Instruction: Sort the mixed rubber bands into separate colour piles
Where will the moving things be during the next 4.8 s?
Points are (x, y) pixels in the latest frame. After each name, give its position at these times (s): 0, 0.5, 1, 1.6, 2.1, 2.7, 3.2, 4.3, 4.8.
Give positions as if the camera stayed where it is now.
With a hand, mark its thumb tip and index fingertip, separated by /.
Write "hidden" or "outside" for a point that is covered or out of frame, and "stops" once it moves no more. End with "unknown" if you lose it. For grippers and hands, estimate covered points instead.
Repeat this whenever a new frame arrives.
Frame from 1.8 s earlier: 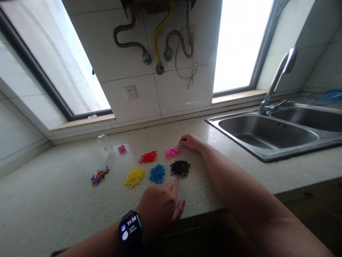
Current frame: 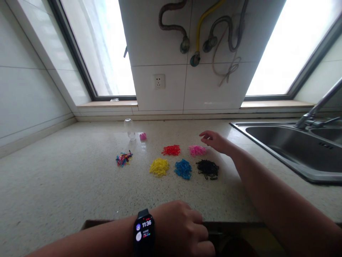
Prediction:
red rubber band: hidden hidden (129, 155) (128, 154) (134, 153) (171, 148) hidden hidden hidden
right hand: (201, 140)/(199, 137) (143, 149)/(141, 149) (134, 152)/(134, 152) (132, 155)/(132, 154) (140, 153)/(139, 153) (172, 150)/(172, 149) (187, 148)/(186, 148) (176, 145)/(176, 145) (202, 136)/(203, 140)

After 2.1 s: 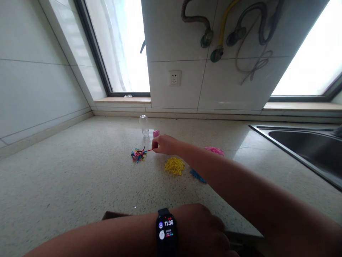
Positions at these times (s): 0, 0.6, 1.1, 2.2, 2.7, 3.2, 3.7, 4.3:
red rubber band: (149, 151) (188, 148) hidden hidden hidden hidden hidden hidden
left hand: outside/(227, 256) outside/(224, 254) (227, 256)/(221, 254) (227, 256)/(225, 255) (228, 256)/(222, 254) outside (183, 158)/(183, 158) (145, 149)/(139, 151)
right hand: (155, 150)/(154, 150) (190, 150)/(189, 149) (205, 150)/(205, 150) (192, 145)/(192, 146) (220, 137)/(221, 142) (220, 141)/(220, 145) stops

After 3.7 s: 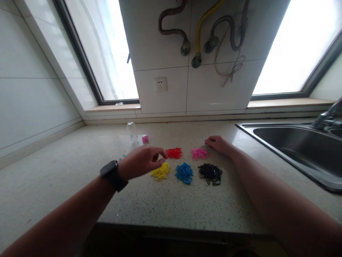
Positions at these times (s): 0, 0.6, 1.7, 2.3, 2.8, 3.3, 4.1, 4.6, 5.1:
black rubber band: (132, 154) (132, 154) (163, 155) (206, 177) hidden hidden hidden hidden hidden
left hand: (163, 161)/(165, 161) (132, 155)/(127, 158) (161, 157)/(158, 157) (201, 180)/(198, 180) (208, 210)/(205, 214) (206, 254)/(203, 252) (198, 251)/(192, 251) stops

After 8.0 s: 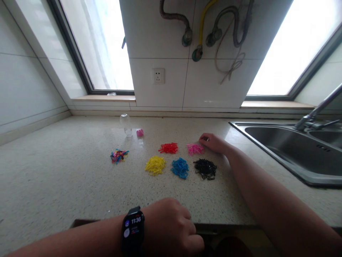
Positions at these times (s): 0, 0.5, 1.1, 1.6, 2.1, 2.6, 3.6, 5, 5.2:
blue rubber band: (127, 151) (127, 151) (126, 151) (153, 143) (181, 157) hidden hidden hidden hidden
left hand: (194, 243)/(186, 243) (195, 250)/(188, 243) (196, 253)/(191, 244) (193, 246)/(187, 241) (193, 242)/(187, 239) (193, 243)/(186, 240) (195, 242)/(187, 242) (178, 192)/(182, 193) (148, 153)/(148, 152)
right hand: (200, 141)/(200, 141) (159, 144)/(158, 144) (129, 150)/(130, 150) (158, 142)/(159, 142) (184, 158)/(184, 159) (190, 153)/(187, 153) (202, 137)/(202, 140) stops

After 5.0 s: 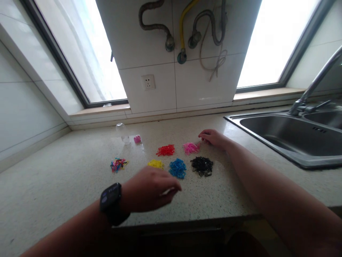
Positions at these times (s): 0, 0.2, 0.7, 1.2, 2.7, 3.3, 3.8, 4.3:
black rubber band: hidden hidden hidden hidden (122, 157) (132, 154) (183, 164) hidden
left hand: (173, 192)/(178, 193) (144, 158)/(145, 157) (119, 164)/(119, 163) (122, 160)/(120, 160) (122, 157)/(121, 159) (130, 155)/(129, 156) (184, 165)/(181, 166) (203, 197)/(204, 198)

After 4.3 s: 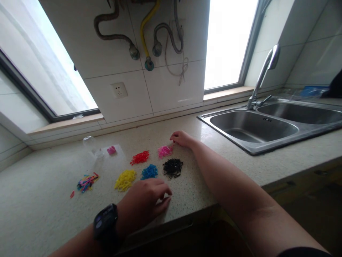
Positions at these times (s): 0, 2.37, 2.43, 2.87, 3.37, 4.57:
red rubber band: (96, 175) hidden (81, 179) (83, 179) (84, 179) hidden
left hand: (167, 200)/(169, 199) (162, 231)/(164, 219) stops

